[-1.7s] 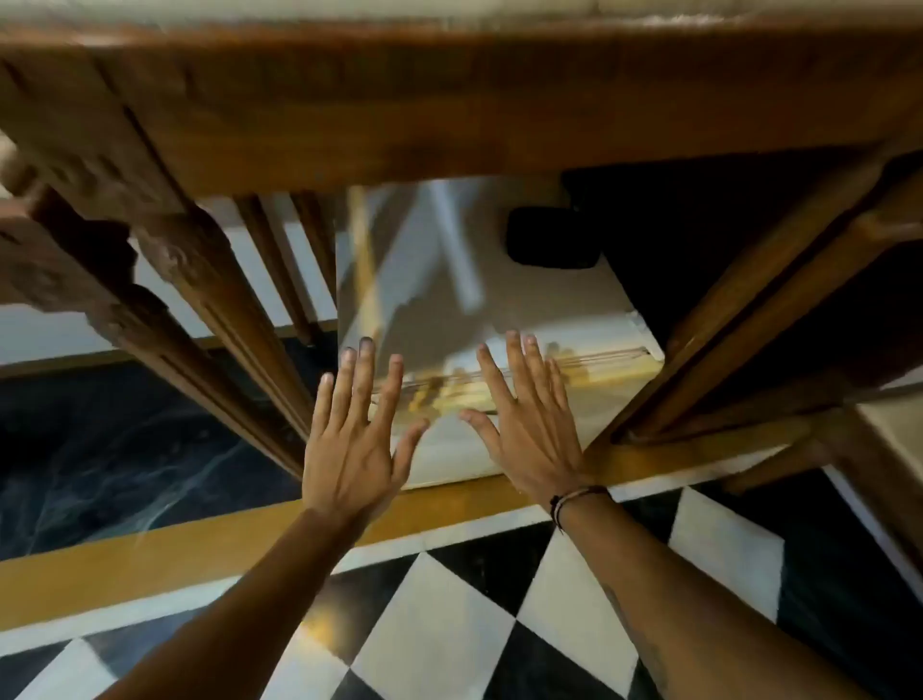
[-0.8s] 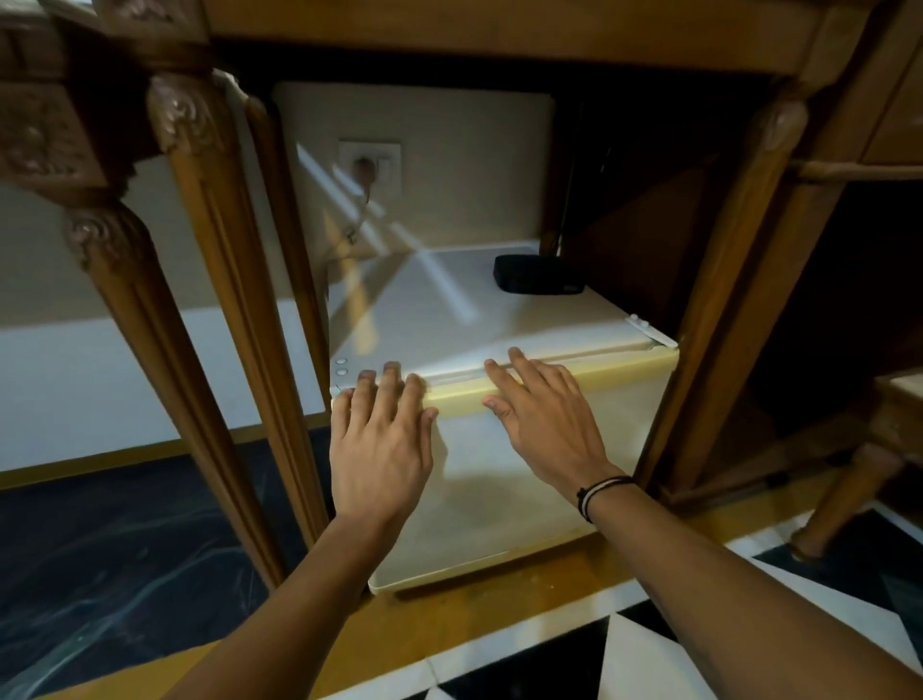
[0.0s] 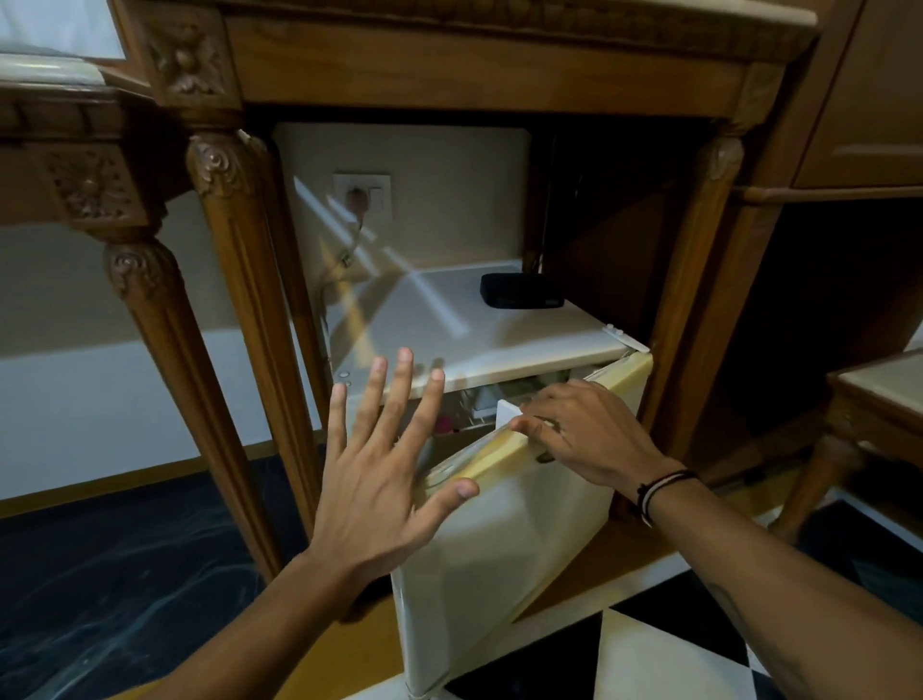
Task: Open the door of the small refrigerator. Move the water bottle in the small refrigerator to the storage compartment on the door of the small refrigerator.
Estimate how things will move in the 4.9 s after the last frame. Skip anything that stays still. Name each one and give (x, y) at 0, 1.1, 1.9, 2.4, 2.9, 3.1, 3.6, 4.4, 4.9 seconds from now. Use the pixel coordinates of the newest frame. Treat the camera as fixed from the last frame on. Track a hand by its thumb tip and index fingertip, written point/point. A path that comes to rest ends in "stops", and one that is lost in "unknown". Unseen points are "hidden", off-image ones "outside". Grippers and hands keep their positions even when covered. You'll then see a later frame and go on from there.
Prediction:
white mini fridge door: (519, 520) (726, 602) (793, 588) (771, 562) stops
clear water bottle with pink cap: hidden (738, 676) (738, 676) (738, 676) (738, 676) (738, 676) (672, 606) (624, 548) (597, 510)
left hand: (466, 464)/(426, 363) (401, 410)/(360, 345) (394, 389)/(361, 337) unknown
right hand: (514, 417)/(523, 415) (662, 459)/(662, 432) (706, 444)/(712, 426) (639, 524)/(640, 458) (760, 648)/(777, 653) (728, 648)/(765, 651) (670, 570)/(674, 553) (629, 544)/(626, 517) (599, 497)/(607, 472)

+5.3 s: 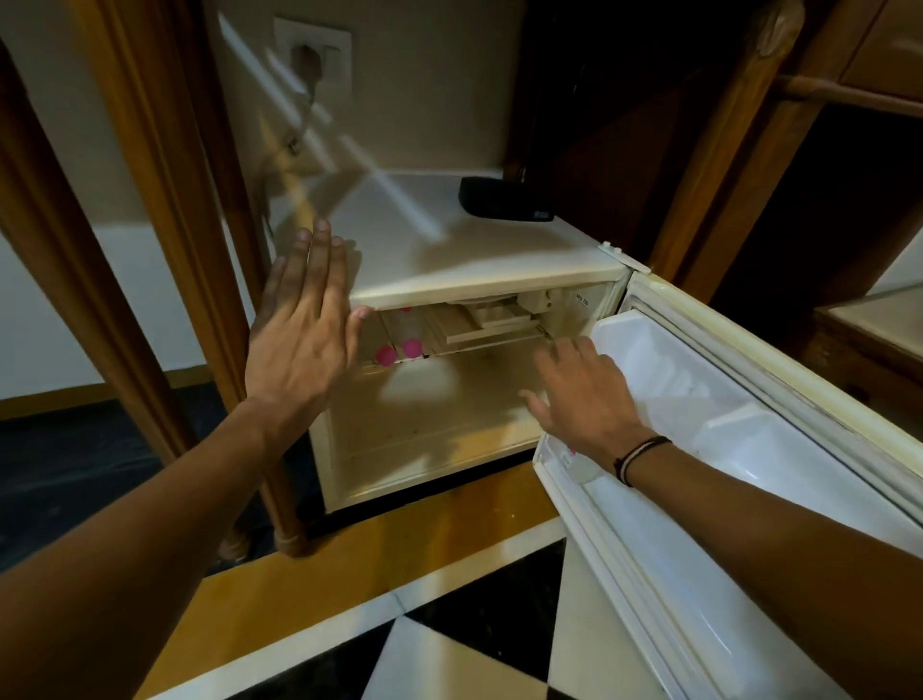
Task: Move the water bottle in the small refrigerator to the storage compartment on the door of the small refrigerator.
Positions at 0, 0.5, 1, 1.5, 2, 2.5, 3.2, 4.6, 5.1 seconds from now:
clear water bottle with pink cap: (404, 329) (414, 329) (426, 330) (463, 339) (608, 457) (619, 464) (616, 476) stops
clear water bottle with pink cap: (376, 336) (376, 336) (376, 336) (376, 336) (376, 336) (376, 336) (376, 336) (470, 380) (577, 468)
left hand: (357, 300)/(322, 233) (361, 300)/(321, 232) (355, 298)/(310, 234) (343, 302)/(311, 240) (351, 307)/(328, 271) (353, 306)/(331, 277) (347, 306)/(329, 263) (349, 305)/(326, 243) (351, 307)/(319, 245)
right hand: (526, 395)/(546, 360) (413, 352)/(397, 317) (439, 351)/(432, 313) (513, 330)/(493, 304) (627, 403)/(608, 393) (636, 408)/(620, 408) (471, 398)/(467, 336) (479, 332)/(490, 330) (573, 400)/(599, 376)

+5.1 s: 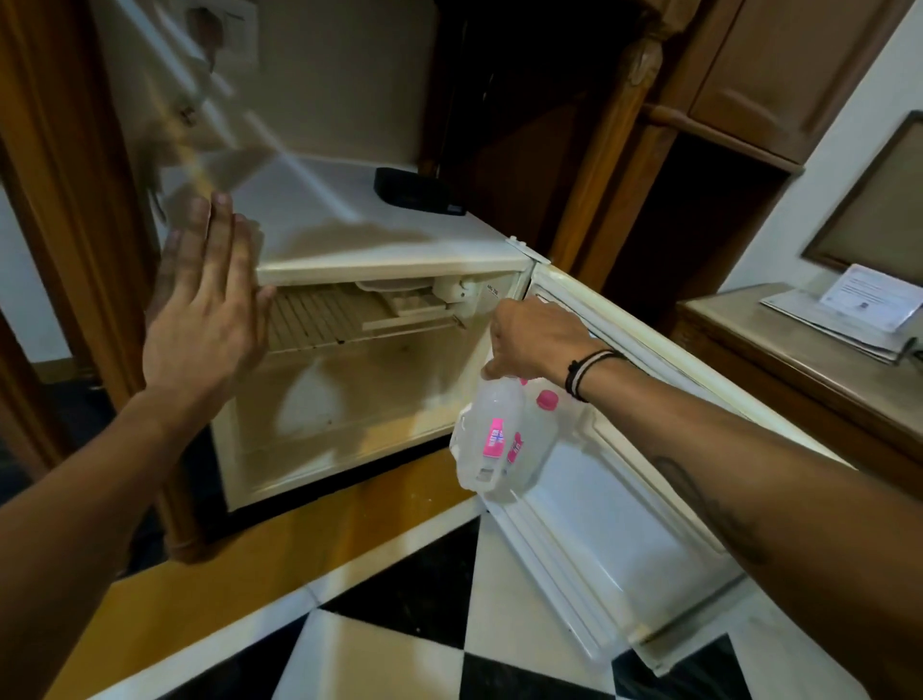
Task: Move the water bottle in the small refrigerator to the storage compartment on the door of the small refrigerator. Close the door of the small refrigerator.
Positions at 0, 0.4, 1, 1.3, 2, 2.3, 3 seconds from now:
white mini fridge door: (635, 469) (635, 469) (635, 469) (635, 469) (599, 453) (513, 439) (386, 374)
clear water bottle with pink cap: (529, 440) (529, 440) (529, 440) (524, 439) (510, 437) hidden hidden
clear water bottle with pink cap: (489, 430) (558, 433) (545, 471) (540, 473) (540, 473) hidden hidden
left hand: (262, 279)/(225, 211) (264, 280)/(222, 213) (262, 281)/(221, 213) (262, 280)/(223, 213) (264, 273)/(225, 216) (266, 252)/(234, 213) (272, 240)/(257, 222)
right hand: (485, 372)/(508, 348) (536, 373)/(550, 348) (557, 411)/(559, 418) (546, 404)/(546, 394) (552, 349)/(571, 328) (504, 318)/(531, 312) (410, 289)/(414, 247)

